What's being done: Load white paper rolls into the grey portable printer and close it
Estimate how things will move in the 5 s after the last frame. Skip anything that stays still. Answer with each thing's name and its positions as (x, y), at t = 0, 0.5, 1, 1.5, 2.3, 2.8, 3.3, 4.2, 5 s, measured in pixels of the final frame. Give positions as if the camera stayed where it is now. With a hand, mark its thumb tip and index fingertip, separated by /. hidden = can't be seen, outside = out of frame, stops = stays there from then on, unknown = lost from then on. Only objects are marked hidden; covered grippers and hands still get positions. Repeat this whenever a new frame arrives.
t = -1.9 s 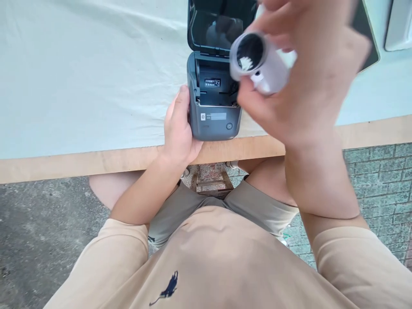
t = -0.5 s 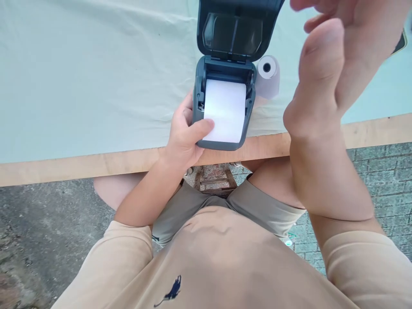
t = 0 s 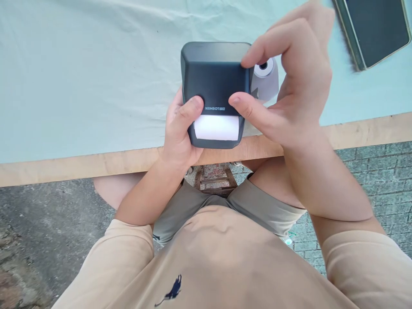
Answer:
white paper roll with wide black core: (217, 127) (215, 128) (215, 133) (229, 95) (343, 5) (314, 52) stops
white paper roll with narrow core: (264, 77) (264, 77) (264, 77) (264, 77) (264, 77) (264, 77) (270, 72) hidden (223, 85)
left hand: (199, 91)/(211, 83) (189, 79)/(213, 84) (179, 78)/(209, 83) (189, 76)/(215, 79) (180, 75)/(210, 76) (182, 77)/(210, 78) (185, 76)/(213, 80) stops
right hand: (233, 100)/(239, 73) (233, 101)/(240, 41) (225, 135)/(227, 29) (234, 103)/(225, 84) (253, 90)/(247, 72) (314, 67)/(325, 21) (261, 79)/(265, 64) unknown

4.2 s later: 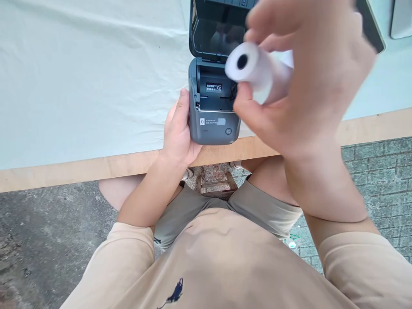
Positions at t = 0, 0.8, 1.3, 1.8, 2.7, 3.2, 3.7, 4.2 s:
grey portable printer: (215, 98) (215, 100) (214, 99) (221, 100) (218, 103) (219, 103) (223, 105) (205, 97)
white paper roll with narrow core: hidden (220, 89) (211, 97) (222, 108) (219, 130) (224, 97) (226, 107) (281, 74)
left hand: (185, 85)/(210, 87) (184, 84)/(209, 87) (193, 88)/(208, 91) (222, 125)/(210, 99) (183, 85)/(212, 94) (183, 85)/(207, 94) (193, 89)/(211, 94) (173, 86)/(202, 83)

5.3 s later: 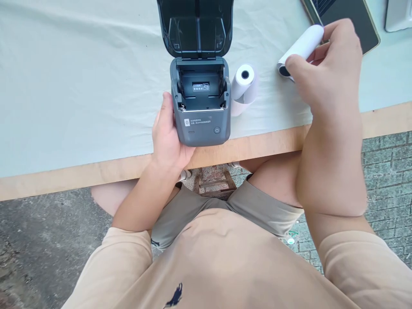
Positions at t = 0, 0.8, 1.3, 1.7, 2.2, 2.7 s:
grey portable printer: (201, 98) (202, 98) (202, 98) (202, 98) (198, 100) (184, 90)
white paper roll with wide black core: (301, 50) (286, 48) (303, 29) (304, 31) (299, 35) (241, 136)
left hand: (165, 85)/(195, 84) (164, 85)/(195, 80) (165, 86)/(193, 87) (165, 83)/(197, 80) (200, 108)/(191, 88) (163, 119)/(150, 71)
right hand: (294, 70)/(314, 50) (268, 77)/(270, 55) (286, 53)/(316, 30) (289, 54)/(301, 23) (282, 56)/(299, 27) (229, 158)/(229, 130)

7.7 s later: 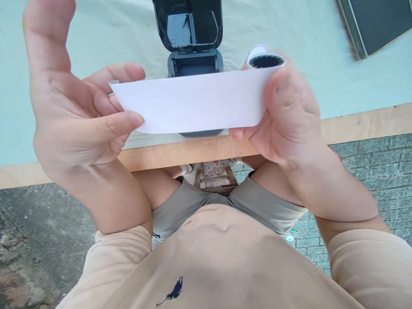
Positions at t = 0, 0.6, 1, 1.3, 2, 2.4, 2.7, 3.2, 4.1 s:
white paper roll with wide black core: (257, 90) (236, 106) (243, 103) (233, 108) (227, 115) hidden (207, 49) (190, 67) (195, 80)
right hand: (273, 69)/(257, 87) (255, 68)/(219, 82) (244, 96)/(247, 105) (245, 91)/(226, 98) (220, 129)/(220, 100) unknown

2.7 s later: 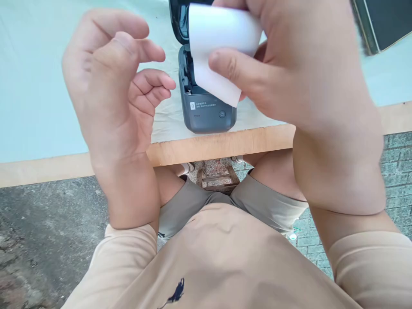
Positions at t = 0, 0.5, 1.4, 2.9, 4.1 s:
grey portable printer: (207, 93) (207, 93) (207, 93) (207, 93) (195, 83)
white paper roll with wide black core: (224, 39) (206, 58) (208, 73) (208, 74) (200, 78)
left hand: (132, 40)/(149, 33) (184, 98)/(191, 58) (184, 100)/(184, 121) (167, 54)/(187, 82) (186, 90)/(153, 7)
right hand: (212, 59)/(210, 34) (199, 64)/(206, 64) (212, 80)/(206, 54) (262, 36)/(241, 6) (229, 91)/(204, 88)

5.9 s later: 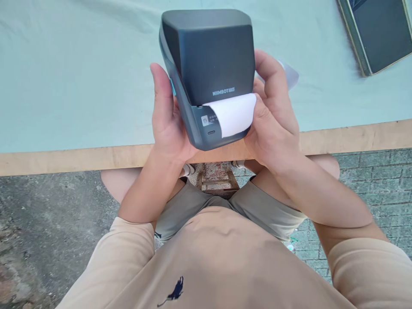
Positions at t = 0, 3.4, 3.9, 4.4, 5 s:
grey portable printer: (209, 79) (219, 82) (220, 82) (217, 85) (218, 78)
white paper roll with wide black core: (232, 112) (319, 50) stops
white paper roll with narrow core: (286, 77) (286, 77) (272, 77) (235, 65) (219, 86)
left hand: (156, 55)/(221, 54) (187, 62)/(242, 70) (187, 62)/(244, 73) (189, 64)/(236, 74) (194, 57)/(232, 74)
right hand: (253, 98)/(243, 51) (328, 62)/(351, 1) (271, 88)/(268, 63) (248, 73)/(211, 5) (219, 120)/(221, 123)

